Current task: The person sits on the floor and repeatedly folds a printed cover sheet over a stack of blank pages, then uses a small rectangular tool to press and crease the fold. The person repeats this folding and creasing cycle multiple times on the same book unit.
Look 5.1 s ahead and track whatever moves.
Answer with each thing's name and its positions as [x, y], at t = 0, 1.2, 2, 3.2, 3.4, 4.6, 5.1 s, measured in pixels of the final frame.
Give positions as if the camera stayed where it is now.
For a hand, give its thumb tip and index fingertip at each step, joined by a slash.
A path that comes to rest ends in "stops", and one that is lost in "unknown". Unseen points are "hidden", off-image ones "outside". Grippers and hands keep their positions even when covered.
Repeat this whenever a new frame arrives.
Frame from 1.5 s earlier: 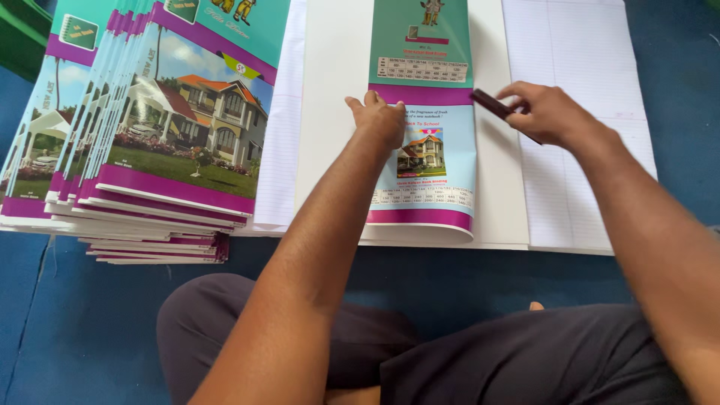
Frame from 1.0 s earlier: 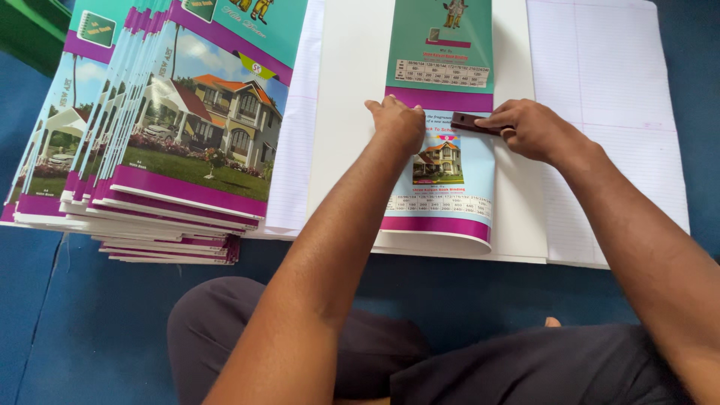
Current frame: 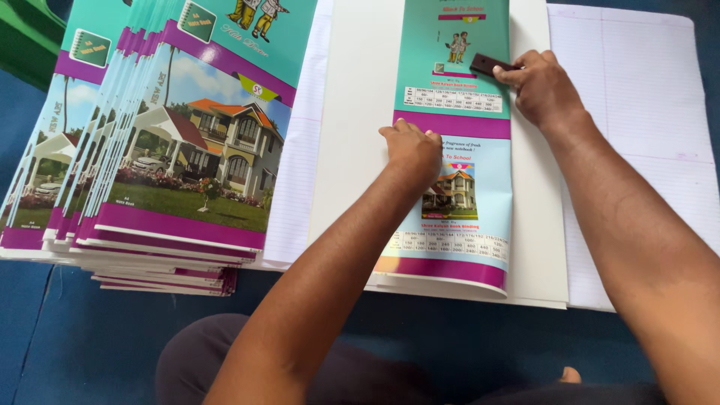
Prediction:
dark brown rectangular creasing tool: [499, 70] [499, 23] [492, 66] [509, 138] [508, 150] [515, 233] [518, 264]
teal and purple printed cover sheet: [452, 127] [448, 144] [440, 127] [458, 112] [460, 110] [467, 109] [469, 110]
left hand: [432, 158]/[427, 130] [422, 183]/[421, 144] [414, 149]/[415, 132] [422, 141]/[430, 118] [423, 143]/[426, 122] [426, 156]/[431, 116] [429, 155]/[431, 119]
right hand: [505, 81]/[498, 80] [512, 43]/[500, 20] [505, 82]/[494, 62] [533, 150]/[506, 130] [533, 162]/[506, 141] [544, 235]/[514, 226] [545, 262]/[517, 257]

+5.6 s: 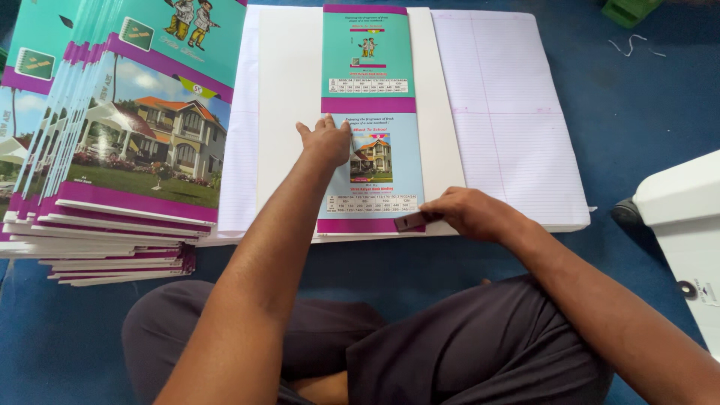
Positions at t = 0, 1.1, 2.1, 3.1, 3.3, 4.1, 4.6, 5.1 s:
dark brown rectangular creasing tool: [419, 219] [510, 163] [482, 181] stops
teal and purple printed cover sheet: [369, 107] [368, 107] [350, 75] [235, 74] [218, 78] [177, 67] stops
left hand: [342, 143]/[345, 120] [422, 180]/[393, 147] [372, 122]/[377, 88] [185, 79]/[176, 39] [170, 85]/[158, 44] [113, 103]/[95, 59] [158, 105]/[140, 80] [279, 164]/[265, 168]
right hand: [443, 214]/[421, 206] [500, 170]/[500, 154] [443, 175]/[466, 161] [436, 175]/[462, 181] [436, 176]/[461, 183] [440, 180]/[464, 181] [440, 181]/[466, 174] [440, 182]/[467, 175]

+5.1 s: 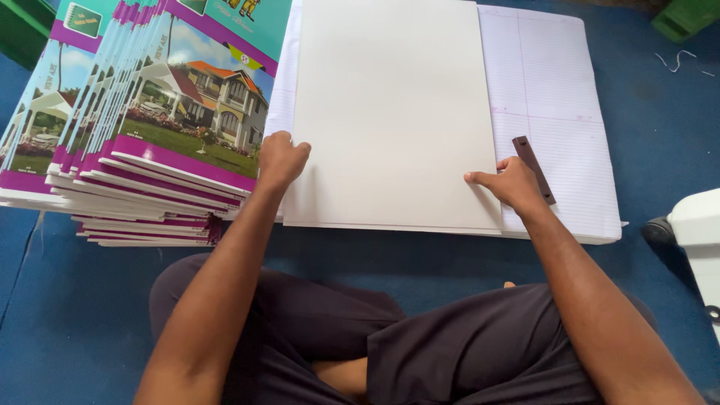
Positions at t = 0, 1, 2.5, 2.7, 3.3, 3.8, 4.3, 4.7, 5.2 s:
teal and purple printed cover sheet: [393, 107] [393, 107] [410, 96] [418, 95] [437, 102] [429, 105] [434, 97] [427, 81] [411, 80]
left hand: [305, 147]/[290, 150] [300, 154]/[293, 144] [313, 140]/[304, 124] [324, 142]/[315, 125] [350, 150]/[341, 134] [346, 148]/[342, 137] [374, 139]/[373, 132] [381, 105]/[383, 130] [385, 113]/[378, 130]
right hand: [468, 179]/[495, 175] [475, 170]/[494, 166] [508, 148]/[513, 123] [527, 131]/[524, 115] [520, 125]/[526, 99] [489, 127]/[491, 104] [450, 143]/[450, 117] [409, 157]/[408, 132] [383, 165]/[383, 145]

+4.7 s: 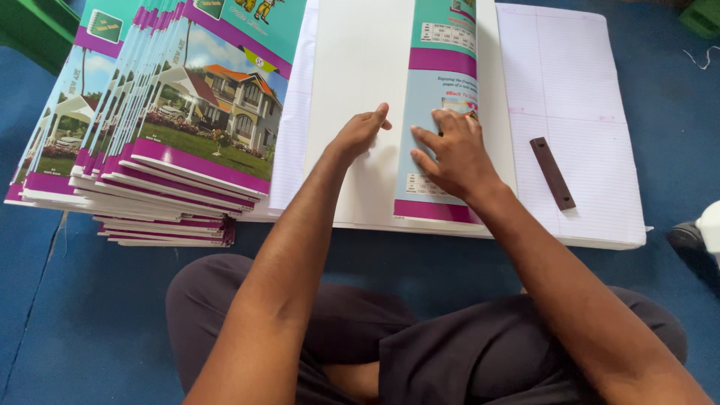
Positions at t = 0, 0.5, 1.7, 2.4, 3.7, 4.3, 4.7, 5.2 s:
teal and purple printed cover sheet: [433, 79] [418, 78] [414, 89] [411, 93] [415, 99] [414, 104] [410, 112] [407, 114]
left hand: [388, 103]/[390, 128] [392, 111]/[386, 128] [375, 135]/[356, 127] [365, 138]/[357, 131] [378, 135]/[384, 128] [387, 125]/[398, 106] [386, 125]/[391, 116] [380, 141]/[387, 115]
right hand: [415, 154]/[414, 129] [390, 162]/[390, 142] [419, 105]/[442, 69] [413, 112]/[433, 77] [416, 119]/[436, 85] [431, 110]/[445, 77] [421, 121]/[436, 90] [419, 122]/[440, 94]

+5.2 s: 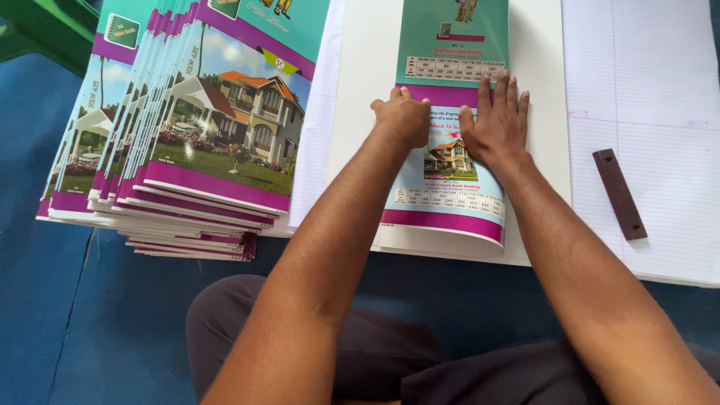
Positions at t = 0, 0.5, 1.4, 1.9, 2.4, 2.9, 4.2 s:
dark brown rectangular creasing tool: [620, 194] [620, 194] [622, 192] [617, 171] [513, 107] [503, 101] outside
teal and purple printed cover sheet: [450, 98] [452, 96] [450, 91] [448, 88] [448, 91] [450, 94] [454, 115]
left hand: [418, 129]/[426, 100] [426, 155]/[427, 101] [420, 146]/[424, 92] [420, 143]/[423, 90] [419, 149]/[423, 92] [427, 138]/[441, 89] [440, 156]/[449, 109]
right hand: [463, 108]/[490, 74] [482, 93]/[491, 81] [589, 153]/[612, 154] [601, 180]/[611, 165] [517, 127]/[497, 103] [518, 117]/[493, 109] [513, 28]/[510, 28]

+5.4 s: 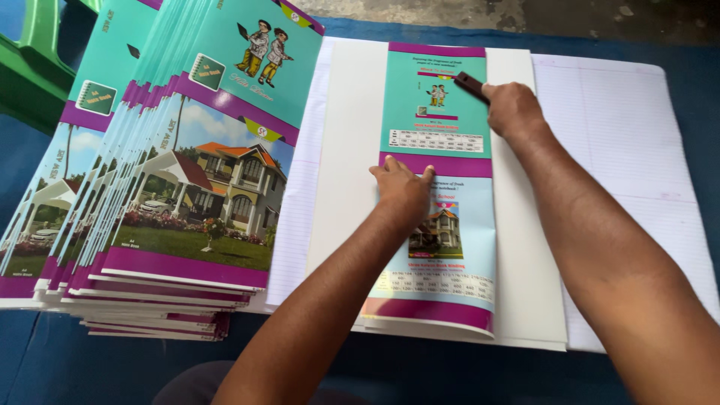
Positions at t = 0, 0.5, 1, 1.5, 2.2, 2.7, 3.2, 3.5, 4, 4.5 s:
dark brown rectangular creasing tool: [479, 91] [479, 122] [478, 151] [480, 181] [481, 221] [477, 243] [472, 263] [471, 269] [471, 275] [513, 225]
teal and purple printed cover sheet: [436, 168] [432, 157] [430, 148] [433, 142] [433, 142] [431, 142] [431, 140] [430, 138] [428, 137] [424, 135]
left hand: [424, 218]/[431, 166] [408, 209]/[414, 151] [409, 195]/[427, 161] [410, 192]/[425, 159] [415, 195]/[424, 158] [415, 195]/[422, 157] [412, 184]/[417, 156] [401, 176]/[408, 159] [401, 183]/[404, 149] [450, 189]/[435, 163]
right hand: [497, 105]/[483, 92] [497, 135]/[481, 116] [500, 161]/[479, 144] [510, 191]/[480, 173] [510, 227]/[481, 216] [511, 249]/[479, 239] [505, 269]/[474, 259] [500, 271]/[471, 265] [497, 276]/[471, 269] [534, 242]/[515, 208]

